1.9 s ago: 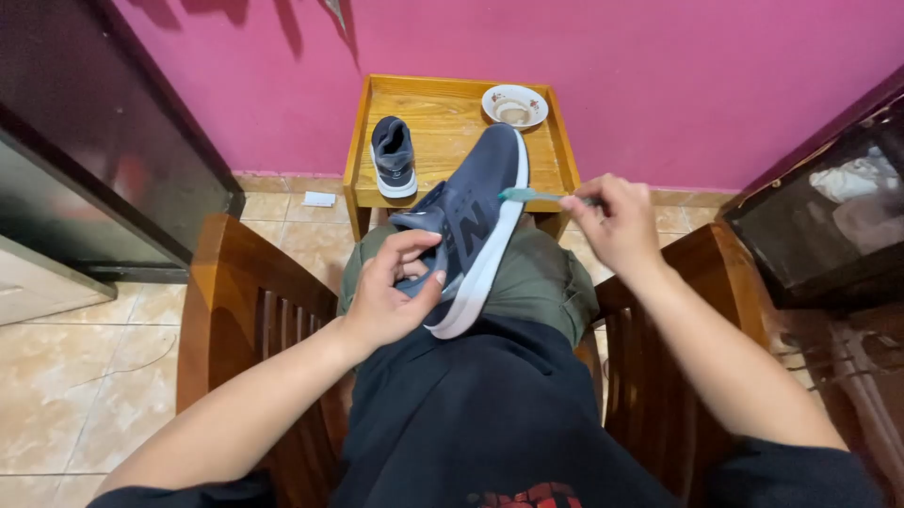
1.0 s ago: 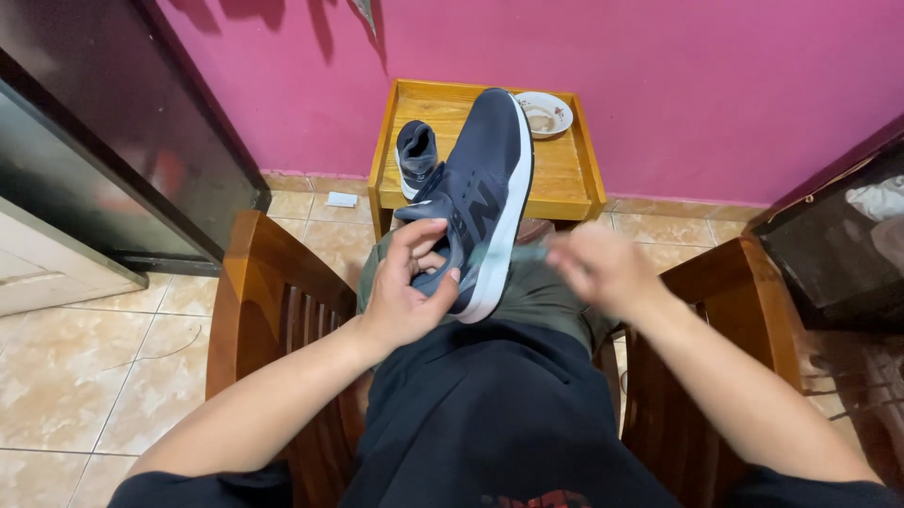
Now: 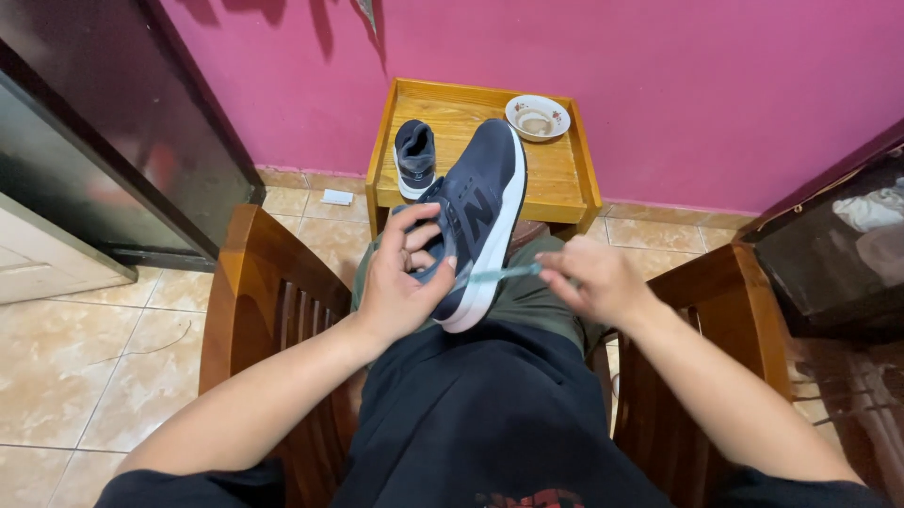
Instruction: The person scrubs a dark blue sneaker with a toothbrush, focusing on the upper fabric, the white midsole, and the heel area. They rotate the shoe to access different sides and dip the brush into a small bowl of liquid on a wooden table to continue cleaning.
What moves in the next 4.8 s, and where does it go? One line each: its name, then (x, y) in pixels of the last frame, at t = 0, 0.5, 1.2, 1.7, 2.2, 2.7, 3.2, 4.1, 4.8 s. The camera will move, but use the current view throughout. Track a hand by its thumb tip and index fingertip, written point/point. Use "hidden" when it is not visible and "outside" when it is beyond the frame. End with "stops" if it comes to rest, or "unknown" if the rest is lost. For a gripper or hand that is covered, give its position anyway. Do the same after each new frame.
dark blue sneaker with white sole: (476, 220) (473, 221) (479, 220) (481, 224) (497, 244) (492, 242) (503, 245) stops
teal toothbrush: (523, 270) (555, 214) (519, 286) (577, 206) (564, 234) (551, 257) (612, 201) (579, 228) (573, 231)
left hand: (444, 263)/(431, 209) (438, 262)/(421, 207) (443, 258)/(427, 206) (453, 270)/(440, 214) (466, 285)/(468, 238) (462, 283)/(460, 233) (467, 292)/(458, 241) (473, 287)/(478, 252) (470, 285)/(475, 256)
right hand: (537, 271)/(538, 264) (568, 226)/(570, 217) (534, 280)/(533, 271) (596, 212)/(595, 203) (584, 231)/(584, 221) (571, 251)/(575, 242) (628, 200)/(630, 191) (594, 227)/(596, 217) (591, 229)/(594, 219)

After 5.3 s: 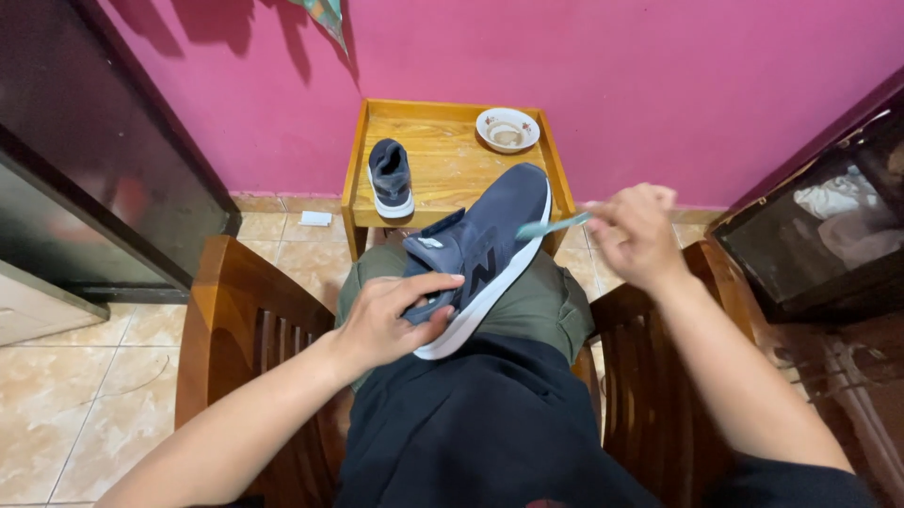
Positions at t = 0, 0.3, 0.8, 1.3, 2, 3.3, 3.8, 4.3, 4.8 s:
dark blue sneaker with white sole: (480, 255) (480, 258) (482, 254) (478, 244) (490, 249) (471, 237) (458, 227) (457, 242) (456, 239)
teal toothbrush: (571, 222) (588, 208) (538, 253) (572, 205) (582, 202) (565, 212) (526, 262) (503, 288) (521, 253)
left hand: (452, 301)/(463, 277) (448, 307)/(463, 288) (447, 305)/(463, 286) (443, 300)/(456, 281) (445, 316)/(464, 306) (435, 289)/(441, 263) (427, 268)/(424, 238) (429, 268)/(416, 233) (429, 263)/(414, 228)
right hand: (586, 221)/(588, 213) (600, 211)/(600, 201) (555, 251)/(554, 241) (586, 210)/(586, 198) (598, 211)/(589, 203) (579, 219)/(577, 209) (529, 264)/(537, 266) (513, 283)/(517, 273) (542, 252)/(544, 243)

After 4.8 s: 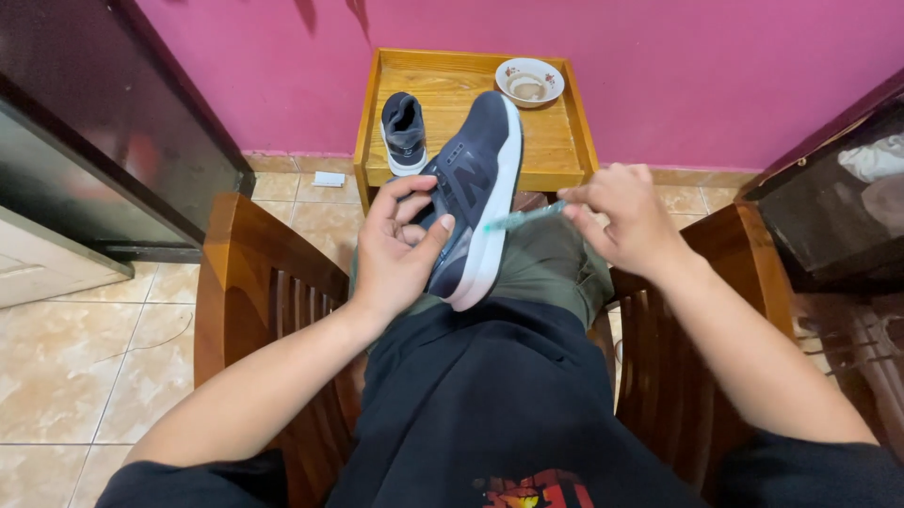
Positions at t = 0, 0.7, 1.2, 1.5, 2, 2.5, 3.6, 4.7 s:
dark blue sneaker with white sole: (472, 196) (488, 218) (485, 220) (489, 223) (482, 215) (478, 215) (485, 212) (491, 207)
teal toothbrush: (541, 213) (534, 212) (529, 230) (526, 233) (547, 206) (567, 194) (545, 214) (535, 203)
left hand: (443, 222)/(428, 185) (455, 239)/(440, 199) (438, 239)/(441, 198) (444, 248)/(449, 201) (437, 239)/(439, 195) (454, 247)/(440, 200) (456, 252)/(444, 209) (464, 260)/(471, 239)
right hand: (563, 212)/(566, 203) (552, 216)/(558, 212) (545, 233)/(555, 220) (541, 234)/(551, 220) (570, 210)/(584, 198) (586, 200)/(599, 188) (559, 217)/(570, 214) (555, 223)/(561, 220)

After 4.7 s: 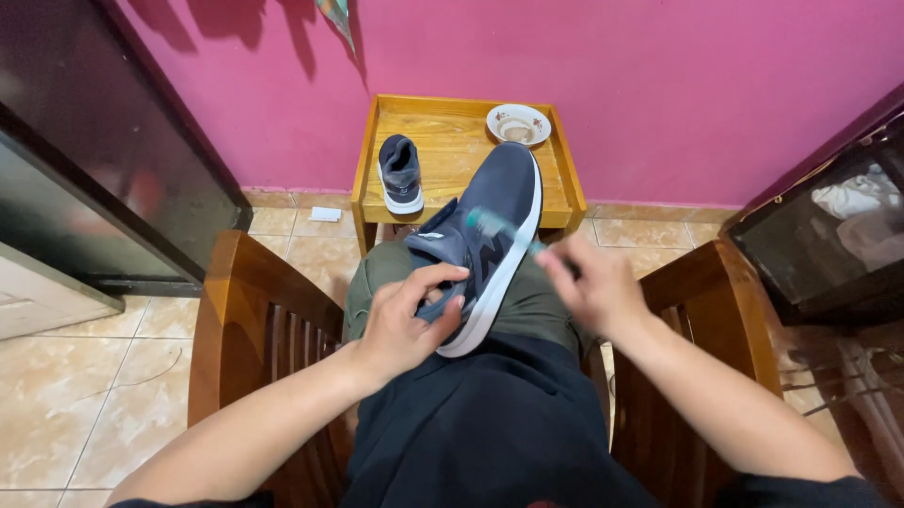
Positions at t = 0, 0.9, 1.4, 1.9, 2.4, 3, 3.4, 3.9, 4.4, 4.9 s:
teal toothbrush: (524, 241) (552, 214) (573, 205) (585, 214) (570, 236) (575, 210) (555, 238) (557, 230) (561, 229) (603, 180)
left hand: (457, 297)/(463, 277) (458, 297)/(463, 277) (454, 293)/(458, 271) (455, 300)/(448, 285) (450, 298)/(441, 278) (440, 289)/(422, 253) (439, 282)/(416, 242) (438, 275)/(416, 230) (445, 289)/(425, 244) (442, 285)/(424, 243)
right hand: (544, 261)/(549, 258) (569, 236)/(578, 230) (588, 221)/(597, 219) (596, 223)/(598, 216) (585, 239)/(582, 237) (590, 219)/(588, 202) (570, 242)/(569, 228) (573, 237)/(570, 224) (570, 236)/(567, 225) (611, 191)/(611, 189)

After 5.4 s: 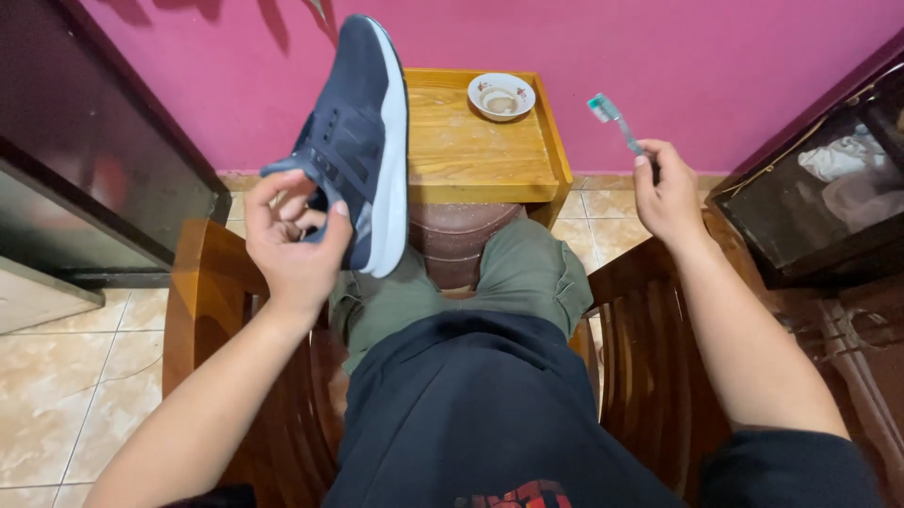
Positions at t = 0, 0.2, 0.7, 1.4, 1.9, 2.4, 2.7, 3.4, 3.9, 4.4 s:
dark blue sneaker with white sole: (349, 148) (325, 132) (314, 129) (324, 141) (338, 151) (340, 154) (340, 152) (358, 155) (427, 182) (432, 199)
teal toothbrush: (626, 133) (606, 144) (638, 133) (639, 151) (598, 165) (621, 178) (647, 191) (592, 163) (501, 245) (518, 200)
left hand: (337, 203)/(287, 174) (315, 188)/(264, 162) (302, 182)/(250, 157) (312, 185)/(262, 157) (324, 192)/(279, 162) (323, 195)/(279, 163) (325, 193)/(280, 163) (343, 208)/(299, 180) (389, 253)/(359, 224) (394, 248)/(361, 210)
right hand: (640, 160)/(634, 147) (623, 166)/(615, 154) (646, 159)/(634, 144) (627, 168)/(608, 162) (593, 184)/(596, 181) (610, 182)/(613, 196) (619, 183)/(622, 202) (596, 190)/(593, 199) (530, 237)/(523, 228) (550, 208)/(545, 199)

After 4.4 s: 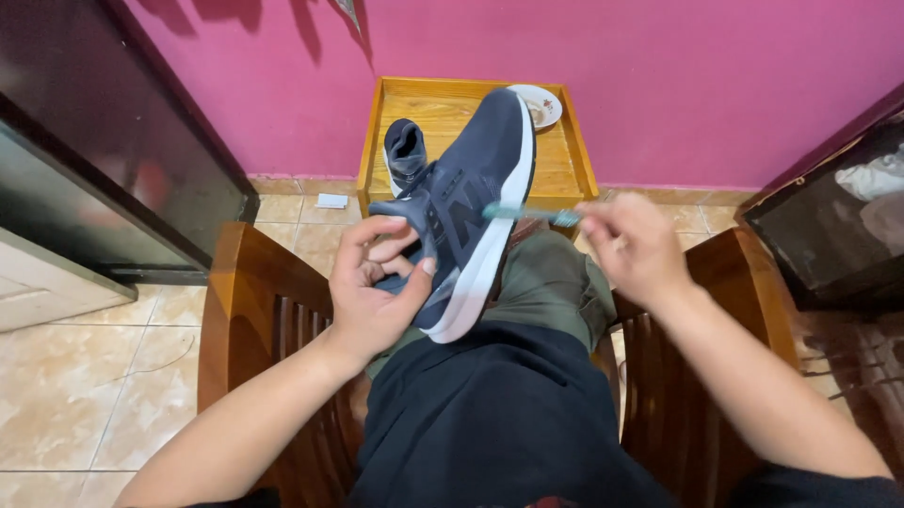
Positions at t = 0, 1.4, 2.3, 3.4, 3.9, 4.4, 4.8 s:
dark blue sneaker with white sole: (465, 214) (374, 45) outside (457, 33) (447, 43) (435, 31) (437, 54)
teal toothbrush: (547, 216) (508, 95) (592, 61) (553, 69) (474, 106) (467, 107) (467, 109)
left hand: (426, 261)/(396, 224) (368, 96)/(304, 102) (485, 24)/(444, 65) (439, 79)/(456, 99) (403, 51)/(430, 72) (401, 36)/(422, 67) (405, 63)/(426, 72)
right hand: (579, 225)/(574, 216) (544, 109)/(537, 99) (529, 90)/(526, 65) (562, 74)/(558, 78) (495, 105)/(494, 101) (498, 103)/(498, 105) (490, 111)/(490, 119)

